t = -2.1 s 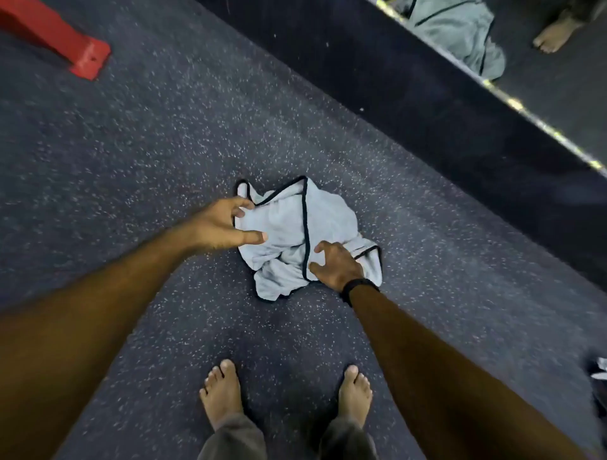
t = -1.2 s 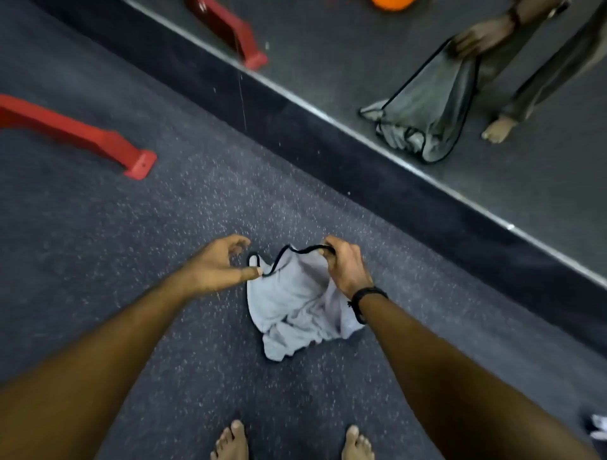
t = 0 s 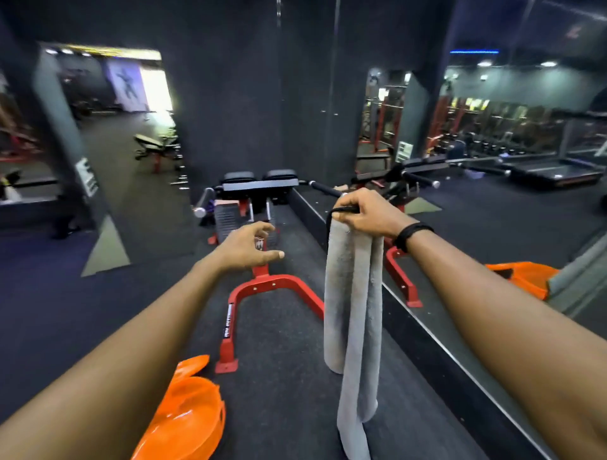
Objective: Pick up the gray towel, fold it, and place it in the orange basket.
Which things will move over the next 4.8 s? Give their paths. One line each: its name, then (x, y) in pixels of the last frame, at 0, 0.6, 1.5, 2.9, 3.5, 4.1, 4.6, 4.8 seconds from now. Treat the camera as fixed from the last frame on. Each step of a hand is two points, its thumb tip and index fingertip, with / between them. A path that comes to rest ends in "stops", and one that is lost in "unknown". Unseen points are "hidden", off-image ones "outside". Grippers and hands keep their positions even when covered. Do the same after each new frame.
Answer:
gray towel with black trim: (354, 322) (59, 367) outside outside outside outside outside outside
left hand: (275, 257)/(267, 231) (27, 263)/(47, 253) outside outside outside outside outside outside
right hand: (329, 216)/(331, 221) (22, 199)/(31, 206) outside outside outside outside/(19, 244) outside outside

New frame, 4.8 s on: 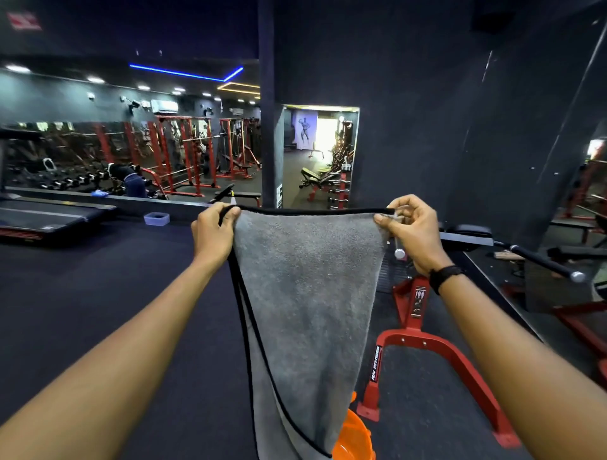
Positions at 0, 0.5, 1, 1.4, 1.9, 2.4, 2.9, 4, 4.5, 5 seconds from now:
gray towel with black trim: (305, 318) (294, 321) (304, 298) (323, 316) (317, 359) (317, 353) (315, 361) (320, 329) (316, 303) (311, 303)
left hand: (235, 206)/(233, 212) (240, 201)/(233, 203) (232, 167)/(227, 173) (269, 199)/(272, 213) (278, 263)/(277, 268) (277, 259)/(272, 262) (277, 296)/(276, 293) (266, 241)/(269, 232) (250, 199)/(250, 197) (252, 212)/(250, 200)
right hand: (375, 216)/(385, 207) (370, 246)/(393, 247) (368, 186)/(392, 187) (376, 214)/(378, 205) (365, 266)/(365, 272) (366, 254)/(366, 256) (374, 288)/(373, 293) (373, 231)/(370, 227) (366, 216)/(367, 204) (379, 214)/(378, 211)

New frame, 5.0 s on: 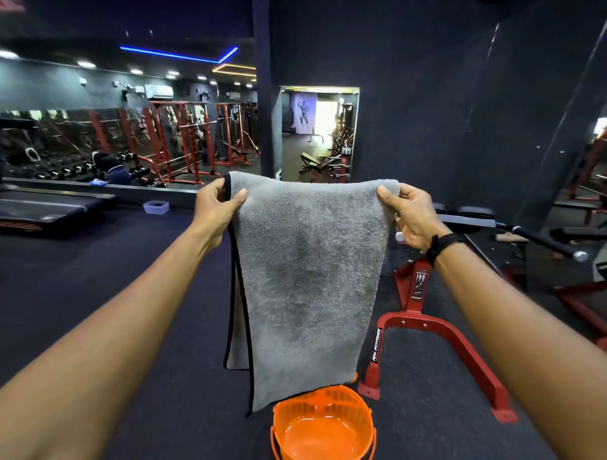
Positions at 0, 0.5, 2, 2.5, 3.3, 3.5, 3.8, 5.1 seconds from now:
gray towel with black trim: (308, 285) (311, 301) (314, 267) (310, 284) (327, 292) (325, 274) (314, 255) (309, 275)
left hand: (246, 193)/(243, 181) (241, 206)/(227, 206) (267, 252)/(255, 216) (255, 256)/(247, 242) (320, 213)/(313, 229) (307, 231)/(306, 214) (287, 197)/(286, 175) (266, 267)/(259, 250)
right hand: (377, 192)/(376, 189) (374, 214)/(398, 207) (366, 247)/(389, 197) (368, 247)/(375, 240) (291, 250)/(287, 238) (323, 219)/(326, 204) (340, 294)/(326, 260) (323, 245)/(335, 237)

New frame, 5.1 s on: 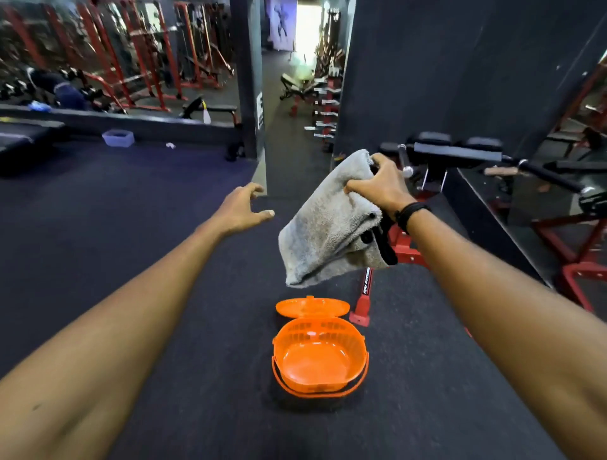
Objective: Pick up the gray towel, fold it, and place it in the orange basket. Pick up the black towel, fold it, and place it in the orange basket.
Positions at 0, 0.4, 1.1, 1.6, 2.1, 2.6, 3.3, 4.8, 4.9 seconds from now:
gray towel with black trim: (332, 223) (353, 279) (316, 307) (316, 307) hidden hidden hidden hidden hidden
left hand: (274, 213)/(262, 191) (289, 264)/(283, 254) (295, 301)/(292, 292) (307, 243)/(304, 233) (355, 128)/(345, 112) (477, 84)/(476, 60) outside unknown
right hand: (348, 185)/(361, 173) (357, 258)/(366, 251) (343, 307)/(351, 300) (348, 244)/(356, 237) (416, 125)/(431, 115) (565, 98)/outside unknown

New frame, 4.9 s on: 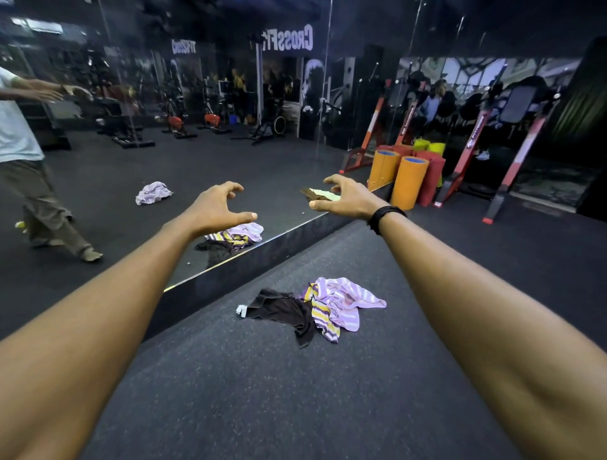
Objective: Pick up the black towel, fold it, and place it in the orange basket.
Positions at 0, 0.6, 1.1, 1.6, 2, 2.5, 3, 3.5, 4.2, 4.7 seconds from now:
black towel: (282, 311) (282, 311) (282, 311) (282, 311) (282, 311) (282, 309) (292, 281) (297, 206) (263, 168) (174, 230)
left hand: (257, 213)/(244, 188) (263, 164)/(257, 154) (286, 195)/(280, 191) (288, 248)/(283, 246) (286, 291)/(282, 289) (285, 306)/(282, 304) (286, 263)/(283, 261) (275, 176)/(270, 176) (219, 130)/(204, 121) (116, 181)/(71, 172)
right hand: (310, 202)/(325, 182) (304, 161)/(313, 155) (311, 194)/(317, 192) (307, 252)/(311, 252) (301, 306)/(304, 306) (302, 329)/(301, 325) (302, 267)/(300, 266) (288, 172)/(288, 171) (246, 110)/(245, 112) (140, 148)/(139, 149)

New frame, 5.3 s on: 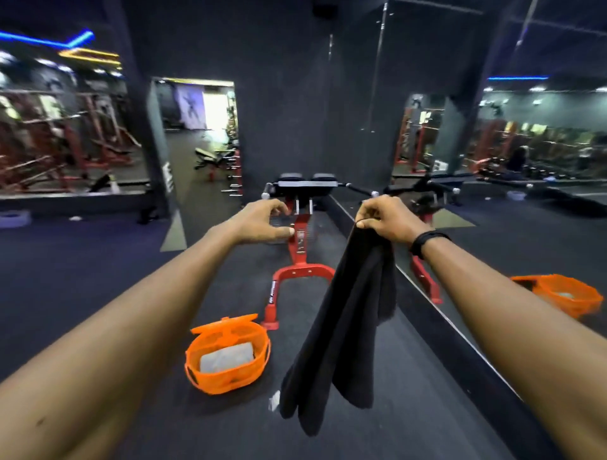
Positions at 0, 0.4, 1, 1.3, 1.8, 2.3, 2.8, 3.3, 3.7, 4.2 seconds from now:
black towel: (346, 327) (281, 271) (238, 225) (215, 210) (201, 212) (209, 208) (203, 203) (208, 214) (225, 208) (227, 211)
left hand: (294, 232)/(288, 213) (274, 204)/(266, 196) (201, 170)/(199, 175) (179, 175)/(174, 181) (199, 148)/(195, 148) (205, 154)/(201, 159) (177, 129)/(175, 132) (197, 151)/(198, 152) (206, 156)/(213, 157) (224, 170)/(228, 165)
right hand: (359, 228)/(359, 226) (275, 195)/(281, 175) (259, 191)/(260, 189) (215, 161)/(219, 154) (199, 154)/(199, 138) (209, 158)/(209, 156) (244, 181)/(248, 180) (217, 156)/(216, 156) (212, 163)/(213, 159) (216, 166)/(223, 166)

